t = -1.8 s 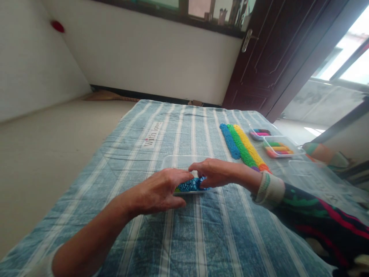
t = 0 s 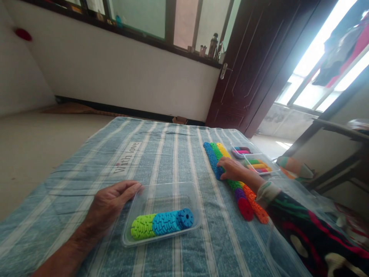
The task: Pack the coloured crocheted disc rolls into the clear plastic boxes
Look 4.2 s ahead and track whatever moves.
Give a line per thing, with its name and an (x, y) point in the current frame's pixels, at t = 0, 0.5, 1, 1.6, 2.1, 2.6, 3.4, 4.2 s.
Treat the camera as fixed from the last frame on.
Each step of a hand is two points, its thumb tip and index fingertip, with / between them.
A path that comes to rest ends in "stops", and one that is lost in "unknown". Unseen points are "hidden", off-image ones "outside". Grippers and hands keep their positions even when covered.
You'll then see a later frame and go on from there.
bunch of blue discs: (220, 174) (219, 173) (217, 174) (148, 217) (134, 224) (135, 225) (139, 216) (144, 214)
left hand: (143, 186)/(143, 185) (142, 186)/(142, 186) (142, 187)/(143, 188) (143, 192)/(144, 194) (143, 193)/(146, 196) (143, 193)/(145, 198) (143, 192)/(145, 200) (147, 198)/(148, 197)
right hand: (222, 179)/(217, 169) (222, 179)/(216, 168) (223, 177)/(218, 173) (164, 200)/(158, 210) (149, 205)/(148, 214) (151, 206)/(150, 216) (162, 206)/(153, 207) (164, 208)/(162, 208)

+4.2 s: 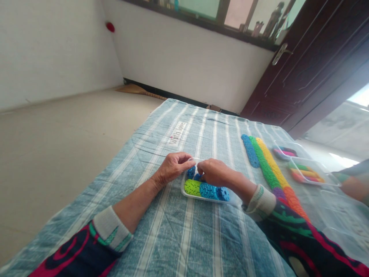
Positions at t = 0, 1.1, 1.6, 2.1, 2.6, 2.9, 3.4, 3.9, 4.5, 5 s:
bunch of blue discs: (194, 174) (194, 174) (194, 172) (194, 173) (192, 171) (192, 171) (193, 171) (193, 171) (194, 170) (196, 166)
left hand: (196, 163)/(194, 164) (197, 165)/(196, 164) (192, 173)/(197, 161) (191, 176)/(199, 164) (189, 175)/(197, 158) (192, 175)/(195, 155) (191, 174)/(195, 155) (186, 174)/(193, 158) (189, 170)/(193, 164) (187, 170)/(190, 171)
right hand: (203, 176)/(201, 176) (200, 171)/(197, 168) (200, 170)/(192, 167) (199, 171)/(193, 170) (199, 172)/(192, 170) (199, 171)/(194, 169) (203, 171)/(197, 167) (202, 172)/(196, 170) (200, 172)/(196, 170) (204, 170)/(201, 170)

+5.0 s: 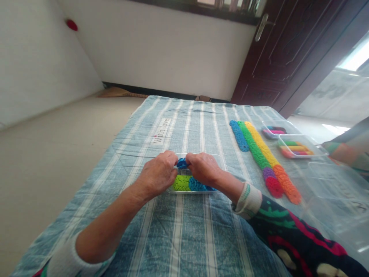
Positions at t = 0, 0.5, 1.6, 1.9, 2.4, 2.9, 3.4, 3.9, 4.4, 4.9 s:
bunch of blue discs: (182, 163) (183, 164) (187, 171) (184, 174) (182, 171) (180, 170) (185, 171) (189, 171) stops
left hand: (172, 169)/(176, 169) (177, 169)/(180, 167) (176, 169)/(183, 168) (173, 161)/(174, 159) (175, 160)/(176, 158) (175, 172)/(184, 156) (179, 173)/(184, 151) stops
right hand: (191, 165)/(189, 165) (189, 163)/(189, 164) (188, 162)/(185, 165) (183, 166)/(183, 170) (187, 166)/(178, 169) (186, 167)/(178, 163) (198, 166)/(188, 166) (206, 167)/(202, 171) (203, 168)/(198, 167) (201, 170)/(196, 170)

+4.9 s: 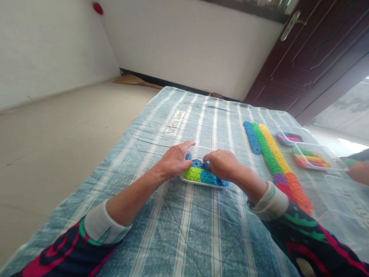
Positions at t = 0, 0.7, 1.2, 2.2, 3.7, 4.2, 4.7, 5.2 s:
right hand: (211, 164)/(206, 164) (212, 167)/(206, 165) (209, 159)/(205, 162) (213, 162)/(210, 161) (208, 160)/(212, 170) (208, 162)/(213, 169) (204, 160)/(210, 166) (199, 160)/(204, 166)

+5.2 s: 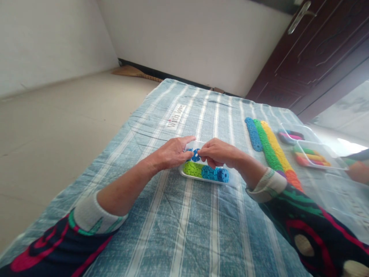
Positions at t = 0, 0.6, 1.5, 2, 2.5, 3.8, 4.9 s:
small stack of blue discs: hidden (258, 146) (258, 146) (258, 146) (258, 146) (253, 140) (195, 155)
left hand: (192, 153)/(196, 139) (190, 154)/(198, 140) (188, 159)/(197, 140) (193, 156)/(197, 140) (194, 151)/(194, 137) (194, 151)/(194, 137) (193, 155)/(198, 146)
right hand: (198, 155)/(204, 161) (206, 152)/(204, 157) (199, 155)/(193, 151) (198, 154)/(193, 152) (208, 146)/(203, 142) (258, 145)/(251, 139) (200, 152)/(196, 158)

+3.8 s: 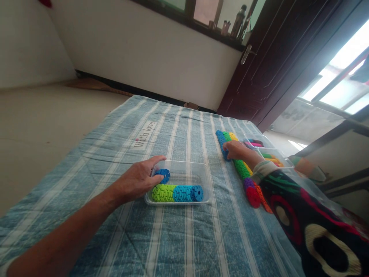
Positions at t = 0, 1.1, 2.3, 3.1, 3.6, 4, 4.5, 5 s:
small stack of blue discs: (225, 154) (168, 179) (169, 177) stops
small stack of blue discs: hidden (226, 155) (226, 155) (226, 155) (225, 151) (225, 150) (225, 150) (218, 150)
left hand: (166, 175)/(167, 158) (165, 180)/(171, 167) (168, 179)/(170, 168) (168, 174)/(166, 158) stops
right hand: (230, 158)/(224, 152) (174, 175)/(169, 181) (173, 178)/(160, 172) (223, 145)/(218, 141) (228, 155)/(225, 149) (228, 153)/(224, 148) (228, 152)/(225, 149) (218, 152)/(220, 150)

